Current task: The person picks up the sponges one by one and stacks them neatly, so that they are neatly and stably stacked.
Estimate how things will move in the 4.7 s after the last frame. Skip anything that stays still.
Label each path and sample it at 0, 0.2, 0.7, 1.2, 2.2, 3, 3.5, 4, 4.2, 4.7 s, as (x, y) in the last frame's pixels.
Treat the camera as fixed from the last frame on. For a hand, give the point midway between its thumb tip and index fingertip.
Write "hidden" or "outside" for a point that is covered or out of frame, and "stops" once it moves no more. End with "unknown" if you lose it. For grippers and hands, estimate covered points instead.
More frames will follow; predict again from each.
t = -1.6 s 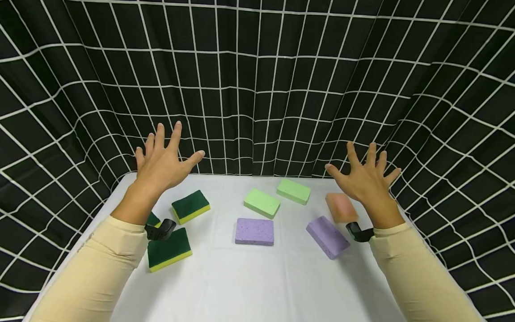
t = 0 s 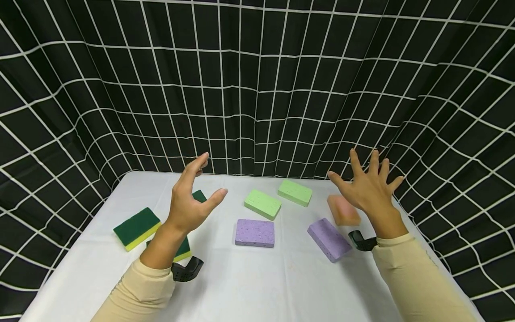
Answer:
left hand: (220, 172) (227, 181) (239, 200) (246, 212) (246, 221) (247, 228) stops

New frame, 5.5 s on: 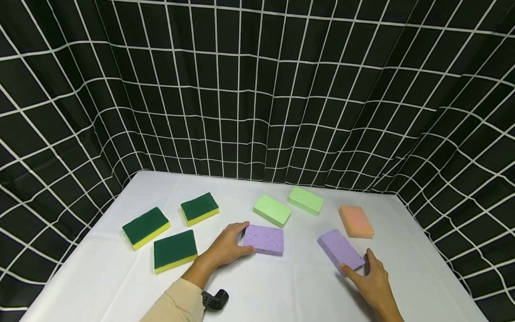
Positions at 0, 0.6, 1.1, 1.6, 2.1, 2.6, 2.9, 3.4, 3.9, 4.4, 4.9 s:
purple sponge: (341, 251) (341, 252) (349, 247) (356, 238) (355, 229) (342, 224) (329, 219) (311, 216) (294, 218) (281, 220) (275, 225)
right hand: (362, 258) (356, 263) (365, 258) (373, 250) (375, 238) (361, 231) (350, 226) (331, 220) (315, 220) (300, 222) (294, 226)

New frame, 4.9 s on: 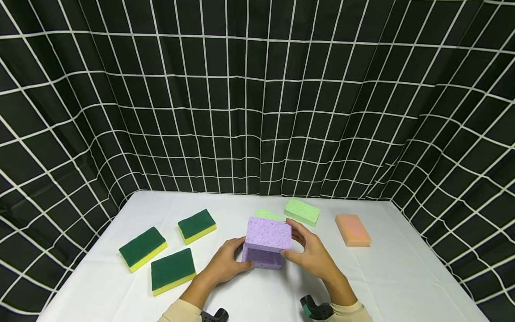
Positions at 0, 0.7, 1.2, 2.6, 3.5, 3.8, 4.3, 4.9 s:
purple sponge: (268, 234) (266, 240) (265, 242) (263, 248) stops
left hand: (256, 250) (254, 251) (254, 251) (254, 251) (254, 251) (255, 249) (260, 236) (258, 243)
right hand: (289, 236) (287, 240) (284, 243) (282, 248) stops

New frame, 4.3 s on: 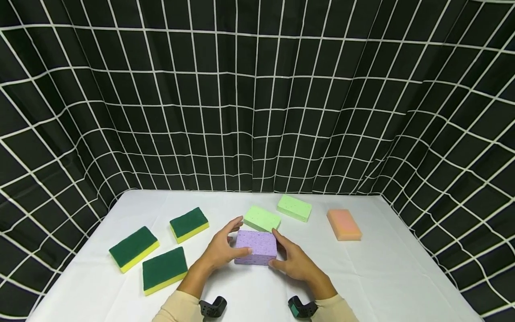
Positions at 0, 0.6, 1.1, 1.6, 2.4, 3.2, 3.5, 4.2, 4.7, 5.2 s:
light green sponge: (262, 219) (262, 219) (262, 219) (262, 219) (262, 219) (262, 219) (267, 217) (280, 216) (285, 210) (285, 206)
right hand: (276, 245) (276, 245) (284, 231) (289, 208) (279, 221) (279, 223) (285, 220) (300, 216) (306, 213) (308, 209)

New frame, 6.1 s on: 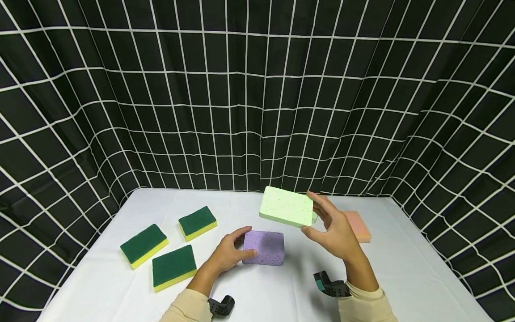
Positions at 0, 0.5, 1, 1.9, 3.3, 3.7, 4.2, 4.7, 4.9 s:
light green sponge: (286, 207) (273, 214) (268, 218) (265, 227) (264, 239) stops
right hand: (311, 211) (297, 217) (291, 220) (285, 227) (285, 238) stops

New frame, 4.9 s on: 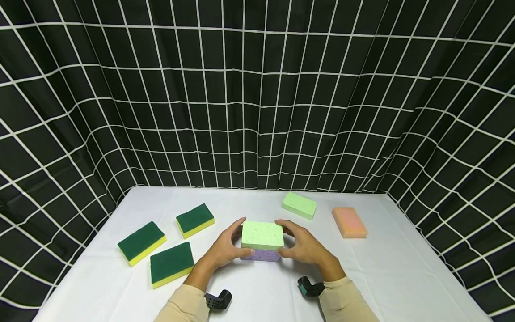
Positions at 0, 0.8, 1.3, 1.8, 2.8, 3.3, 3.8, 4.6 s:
right hand: (282, 236) (281, 236) (282, 236) (282, 234) (317, 201) (326, 187) (324, 182) (318, 191)

